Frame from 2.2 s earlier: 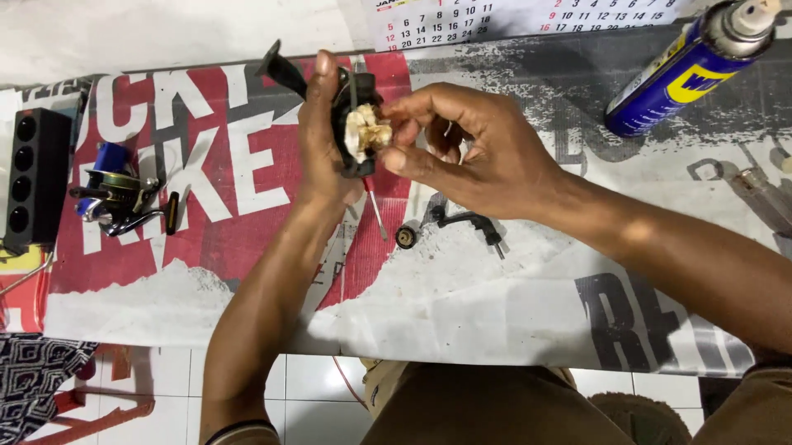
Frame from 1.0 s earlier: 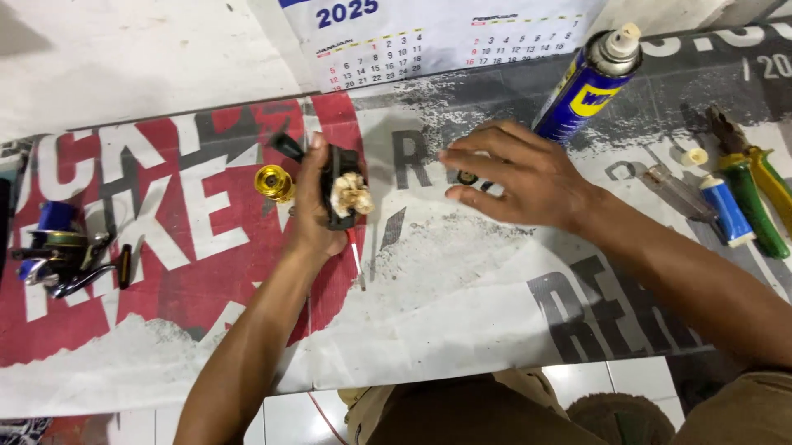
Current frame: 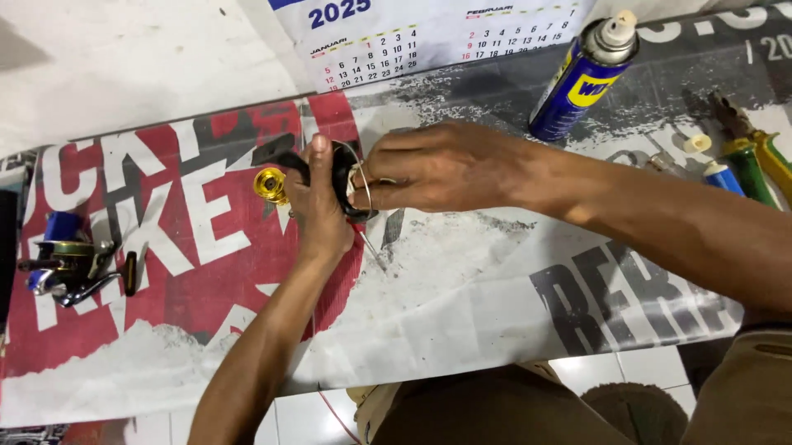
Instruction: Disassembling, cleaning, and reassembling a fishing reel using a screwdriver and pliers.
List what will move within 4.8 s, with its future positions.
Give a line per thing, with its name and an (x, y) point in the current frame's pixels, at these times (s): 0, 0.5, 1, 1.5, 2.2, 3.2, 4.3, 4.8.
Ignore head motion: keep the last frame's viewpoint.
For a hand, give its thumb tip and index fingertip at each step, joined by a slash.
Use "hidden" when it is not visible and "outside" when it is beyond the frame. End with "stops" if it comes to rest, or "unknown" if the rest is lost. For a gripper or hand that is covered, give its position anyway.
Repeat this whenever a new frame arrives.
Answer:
black fishing reel body: (343, 180) (346, 184) (353, 182) (353, 184) (352, 189) (316, 202) (293, 191) (331, 199)
red-handled screwdriver: (365, 240) (365, 240) (365, 240) (365, 240) (365, 240) (365, 240) (370, 207) (364, 189)
left hand: (324, 140)/(344, 165) (339, 146)/(344, 162) (346, 144)/(349, 161) (340, 149)/(346, 170) (336, 149)/(339, 170) (278, 158)/(313, 166) (237, 157)/(298, 162) (296, 161)/(328, 135)
right hand: (384, 196)/(376, 199) (363, 172)/(368, 164) (373, 178)/(379, 170) (388, 177)/(397, 196) (361, 186)/(368, 181) (371, 189)/(358, 189) (390, 207)/(358, 191) (344, 216)/(344, 178)

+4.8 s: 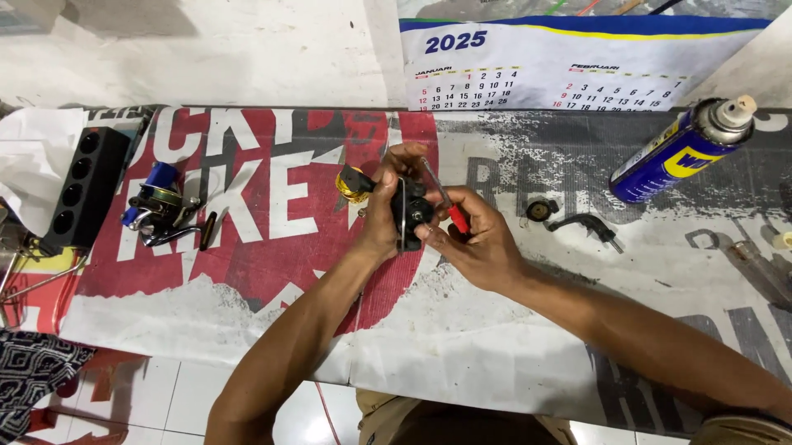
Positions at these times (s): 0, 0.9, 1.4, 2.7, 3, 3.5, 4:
black fishing reel body: (407, 210) (415, 211) (419, 211) (439, 185) (442, 181) (446, 177) (430, 176)
red-handled screwdriver: (452, 209) (459, 212) (450, 224) (479, 179) (485, 162) (482, 168) (490, 172)
left hand: (386, 169)/(416, 152) (392, 158)/(443, 181) (408, 163)/(434, 187) (429, 174)/(447, 188) (420, 163)/(451, 193) (410, 169)/(451, 212) (375, 158)/(444, 196)
right hand: (418, 229)/(425, 194) (429, 222)/(433, 197) (430, 219)/(421, 200) (457, 187)/(460, 172) (476, 172)/(468, 160) (443, 180)/(463, 138) (455, 180)/(472, 166)

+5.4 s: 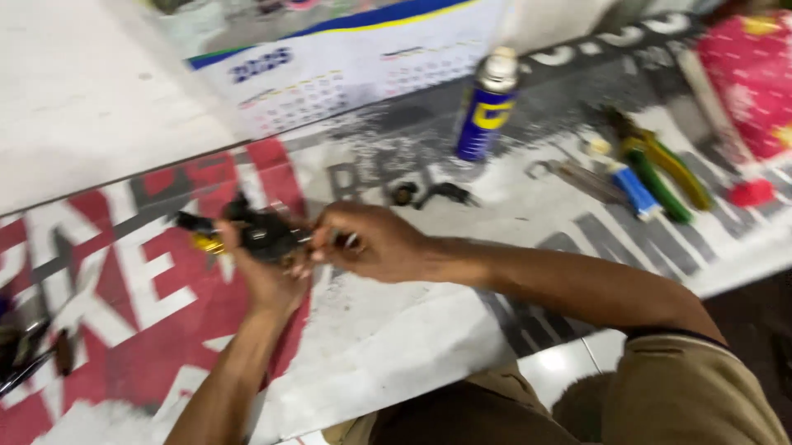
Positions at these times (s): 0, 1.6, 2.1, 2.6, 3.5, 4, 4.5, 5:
black fishing reel body: (264, 235) (279, 245) (284, 240) (285, 236) (288, 226) (295, 224) (282, 241) (277, 242)
green and yellow pliers: (646, 155) hidden (371, 245) (384, 281) (451, 245) (415, 272) (356, 229) (338, 235)
left hand: (218, 231)/(295, 227) (234, 221)/(299, 232) (239, 217)/(286, 227) (247, 235)/(291, 223) (256, 222)/(282, 225) (270, 227)/(304, 208) (266, 260)/(296, 209) (271, 254)/(286, 209)

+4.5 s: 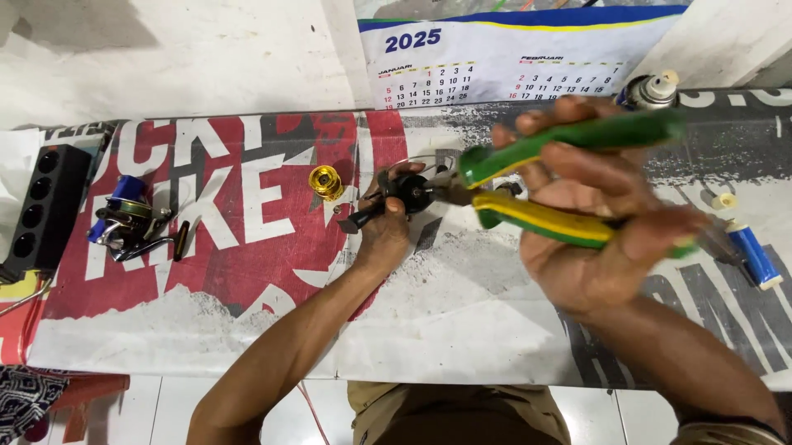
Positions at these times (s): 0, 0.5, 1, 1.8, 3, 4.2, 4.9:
green and yellow pliers: (526, 185) (501, 186) (492, 182) (498, 180) (528, 187) (502, 192) (497, 188)
left hand: (394, 204)/(419, 171) (400, 200)/(411, 168) (406, 198)/(413, 168) (407, 194)/(423, 179) (444, 230)/(433, 183) (430, 214)/(409, 174) (405, 189)/(402, 182)
right hand: (695, 221)/(553, 161) (633, 230)/(520, 173) (618, 243)/(510, 165) (548, 211)/(509, 192) (582, 222)/(534, 196) (580, 229)/(582, 150) (550, 246)/(510, 180)

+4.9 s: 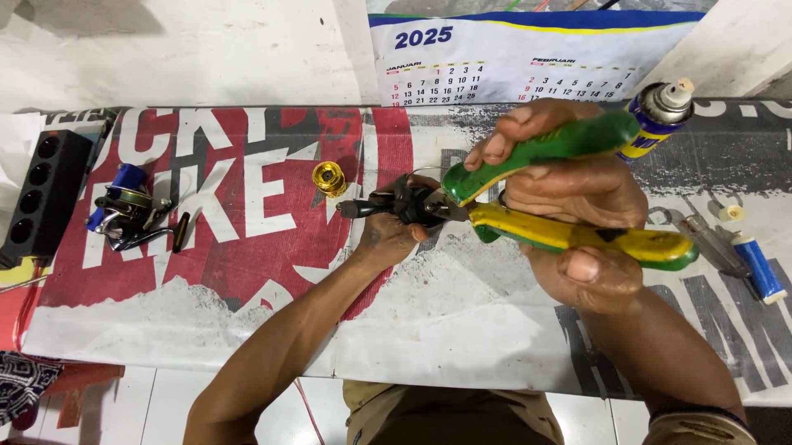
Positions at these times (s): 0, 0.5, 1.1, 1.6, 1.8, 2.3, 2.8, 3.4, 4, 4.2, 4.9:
black fishing reel body: (410, 201) (399, 199) (396, 196) (406, 197) (404, 198) (405, 196) (391, 184) (384, 180) (389, 183) stops
green and yellow pliers: (520, 198) (528, 194) outside (649, 203) (653, 190) (680, 230) stops
left hand: (411, 189)/(408, 182) (438, 215)/(410, 171) (411, 217)/(395, 174) (412, 220)/(403, 179) (413, 217)/(407, 182) (395, 213)/(412, 177) (415, 192)/(403, 167) (399, 192)/(389, 165) (404, 191)/(396, 165) (406, 197)/(399, 166) (407, 198)/(395, 168)
right hand: (567, 258)/(529, 188) (610, 216)/(624, 139) (720, 113)/(749, 87) (621, 207)/(651, 201) (629, 194)/(659, 188) (539, 234)/(545, 201) (421, 186)/(433, 190) (416, 174)/(419, 175) (419, 186)/(413, 179) (414, 184)/(415, 178) (425, 183)/(415, 171)

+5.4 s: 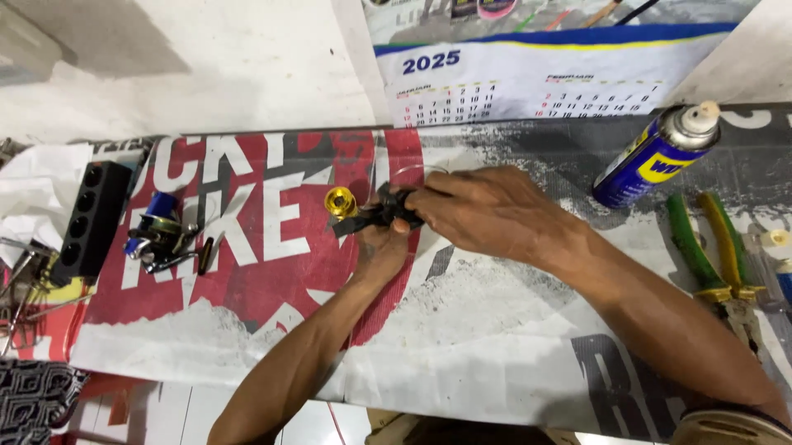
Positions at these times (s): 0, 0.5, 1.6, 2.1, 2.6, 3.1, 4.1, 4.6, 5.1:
left hand: (412, 203)/(413, 200) (415, 217)/(407, 193) (414, 210)/(412, 193) (420, 219)/(412, 193) (418, 215)/(410, 186) (412, 211)/(403, 187) (408, 213)/(402, 185) (404, 214)/(408, 189) (402, 209)/(407, 190)
right hand: (430, 213)/(413, 205) (427, 216)/(419, 205) (429, 215)/(421, 209) (425, 217)/(429, 209) (429, 216)/(436, 213) (427, 216)/(425, 207) stops

